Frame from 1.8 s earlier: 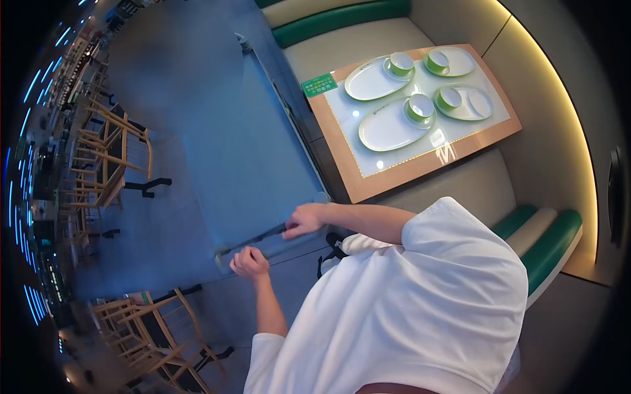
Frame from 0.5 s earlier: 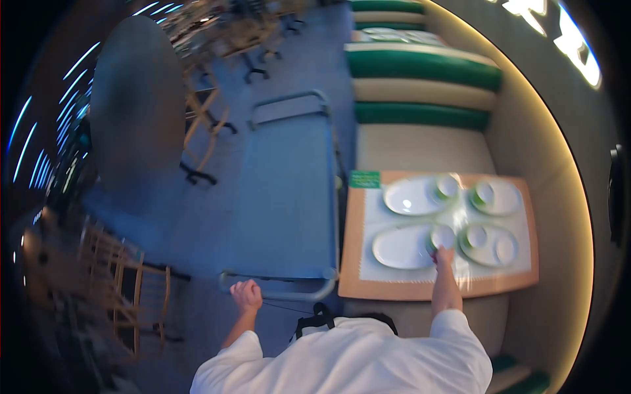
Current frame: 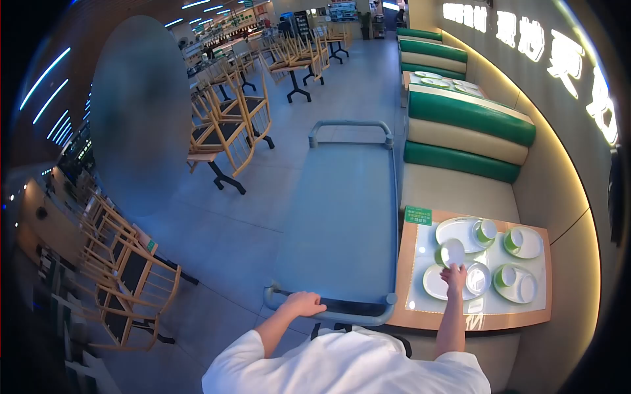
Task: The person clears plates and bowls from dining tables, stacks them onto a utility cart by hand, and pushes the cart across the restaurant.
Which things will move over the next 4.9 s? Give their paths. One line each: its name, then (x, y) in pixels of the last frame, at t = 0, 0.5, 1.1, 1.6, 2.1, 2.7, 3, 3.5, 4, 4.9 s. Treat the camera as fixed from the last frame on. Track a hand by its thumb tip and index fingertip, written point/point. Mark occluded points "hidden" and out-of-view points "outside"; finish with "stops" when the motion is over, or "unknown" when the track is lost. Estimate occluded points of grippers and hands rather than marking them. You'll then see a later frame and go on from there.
green and white bowl: (451, 254) (355, 252) (343, 249) (345, 249) (442, 249) (484, 298) (493, 306) (497, 300) stops
white oval plate with green rim: (456, 281) (456, 281) (456, 281) (456, 281) (456, 281) (456, 281) (456, 281) (456, 281) (456, 281) (429, 239)
left hand: (324, 307)/(314, 307) (305, 295)/(302, 296) (316, 299)/(312, 297) (319, 299)/(315, 296) (322, 300)/(317, 299) (315, 297)/(310, 298) (312, 292)/(302, 295) (315, 296)/(308, 300) (323, 306)/(315, 306) (363, 269)/(368, 264)
right hand: (453, 263)/(452, 263) (367, 257)/(368, 258) (349, 258)/(362, 252) (345, 267)/(354, 258) (430, 261)/(437, 262) (470, 304)/(474, 307) (481, 311)/(483, 313) (486, 309)/(489, 310) (460, 303)/(464, 307) (415, 271)/(422, 264)

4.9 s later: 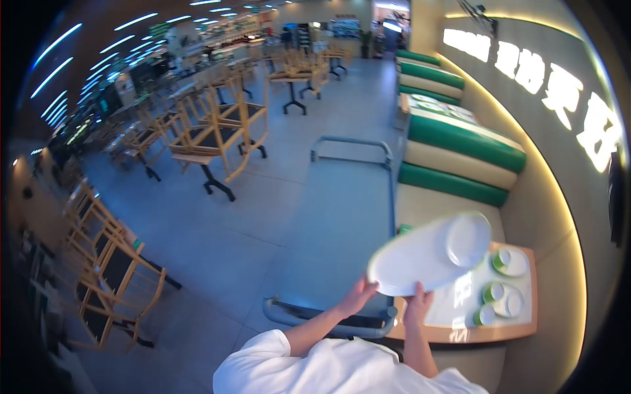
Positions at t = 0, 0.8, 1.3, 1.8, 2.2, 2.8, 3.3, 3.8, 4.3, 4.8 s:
green and white bowl: (494, 293) (494, 293) (494, 293) (494, 293) (494, 293) (494, 293) (495, 289) (496, 284) (450, 296) (437, 300)
white oval plate with green rim: (429, 254) (337, 280) (338, 279) (338, 281) (340, 281) (344, 281) (341, 281) stops
left hand: (373, 280)/(376, 275) (290, 268)/(293, 274) (294, 270)/(298, 276) (299, 276)/(292, 272) (293, 277)/(284, 268) (337, 312)/(331, 301) (334, 313)/(324, 315) (327, 316)/(323, 320) (331, 315)/(326, 319) (344, 306)/(350, 282)
right hand: (420, 283)/(425, 277) (369, 274)/(373, 270) (357, 305)/(364, 294) (359, 306)/(369, 301) (370, 302)/(374, 301) (489, 305)/(488, 307) (489, 295)/(491, 294) (489, 292)/(489, 293) (444, 308)/(444, 309) (429, 310)/(431, 310)

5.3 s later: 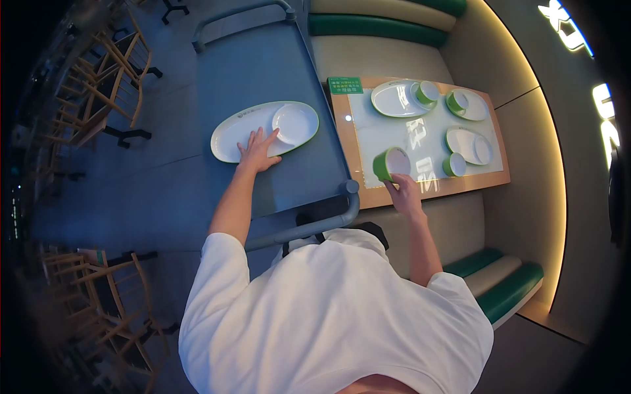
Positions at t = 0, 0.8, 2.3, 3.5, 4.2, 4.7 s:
green and white bowl: (455, 165) (455, 165) (309, 164) (314, 161) stops
green and white bowl: (392, 164) (310, 168) stops
green and white bowl: (457, 102) (457, 102) (457, 102) (457, 102) (453, 86) (431, 88)
left hand: (280, 162)/(278, 132) (288, 222)/(283, 221) (268, 221)/(261, 216) (350, 214)/(336, 208) (349, 201)/(333, 211) (346, 201)/(333, 209)
right hand: (386, 182)/(387, 177) (322, 191)/(318, 181) (315, 186)/(315, 182) (451, 118)/(455, 116) (449, 94)/(448, 94) (430, 100)/(431, 100)

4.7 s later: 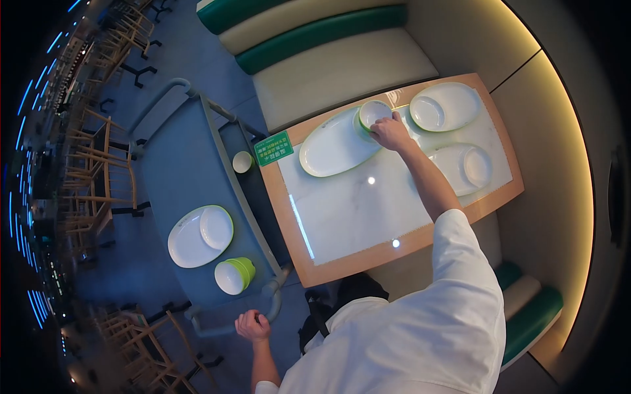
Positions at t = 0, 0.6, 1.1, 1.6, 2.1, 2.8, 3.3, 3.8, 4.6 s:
green and white bowl: (375, 115) (379, 117) (278, 284) (211, 313) (191, 296) (199, 289) stops
green and white bowl: (367, 123) (367, 126) (270, 293) (223, 320) hidden hidden hidden hidden hidden
white oval plate with green rim: (456, 169) (456, 169) (456, 169) (456, 169) (456, 169) (456, 169) (456, 169) (456, 169) (396, 211)
left hand: (261, 312)/(258, 314) (260, 313)/(258, 316) (250, 316)/(246, 294) (209, 318)/(208, 305) (192, 304)/(193, 292) (198, 296)/(194, 281) (185, 292)/(177, 289) (246, 312)/(245, 312) (236, 312)/(231, 296)
right hand: (375, 135)/(377, 134) (372, 140)/(378, 136) (291, 305)/(282, 297) (234, 326)/(227, 320) (202, 334)/(192, 326) (258, 327)/(258, 317) (275, 318)/(278, 306) (434, 195)/(427, 201) (343, 258)/(350, 248)

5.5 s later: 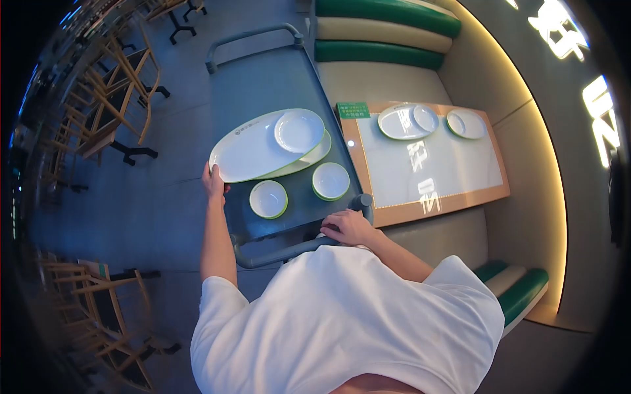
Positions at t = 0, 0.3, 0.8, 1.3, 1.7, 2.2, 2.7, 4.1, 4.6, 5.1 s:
white oval plate with green rim: (408, 121) (408, 121) (408, 121) (408, 121) (408, 121) (406, 124) (365, 109) (268, 150) (242, 159) (242, 159)
left hand: (215, 164)/(215, 159) (228, 158)/(229, 154) (229, 156)/(227, 152) (228, 157)/(215, 162) (248, 237)/(230, 239) (254, 318)/(251, 319) (304, 139)/(282, 127) (228, 165)/(219, 162) (236, 160)/(222, 159) (302, 262)/(283, 260)
right hand: (324, 230)/(327, 227) (327, 228)/(332, 226) (334, 218)/(334, 218) (381, 195)/(377, 200) (420, 146)/(418, 154) (413, 137)/(410, 138) (380, 132)/(376, 132) (390, 186)/(386, 185) (431, 185)/(429, 186) (445, 132)/(453, 127)

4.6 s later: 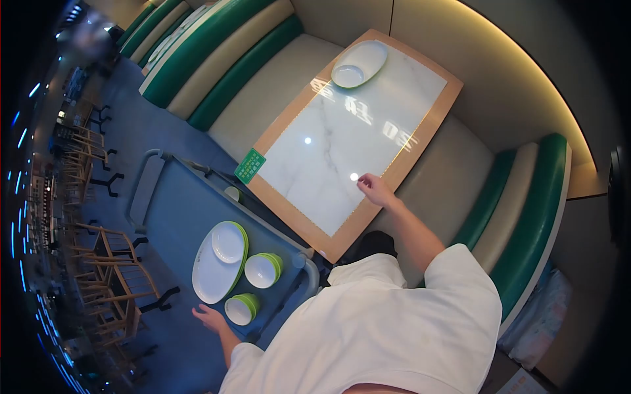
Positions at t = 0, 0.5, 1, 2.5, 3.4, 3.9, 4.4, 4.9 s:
gray utility cart: (202, 236) (202, 236) (202, 236) (202, 236) (202, 236) (202, 236) (191, 248) (192, 252)
white oval plate with green rim: (359, 64) (359, 64) (355, 83) (226, 270) (214, 269) stops
left hand: (200, 304)/(194, 307) (291, 340)/(278, 346) (299, 355)/(295, 361) (197, 310)/(197, 301) (205, 304)/(206, 305) (212, 332)/(205, 331) (258, 344)/(261, 345) (253, 340)/(255, 343)
right hand: (357, 184)/(359, 182) (340, 101)/(345, 86) (347, 115)/(355, 115) (252, 222)/(256, 222) (230, 246)/(230, 217) (253, 235)/(252, 209) (290, 315)/(290, 309) (282, 305)/(287, 297)

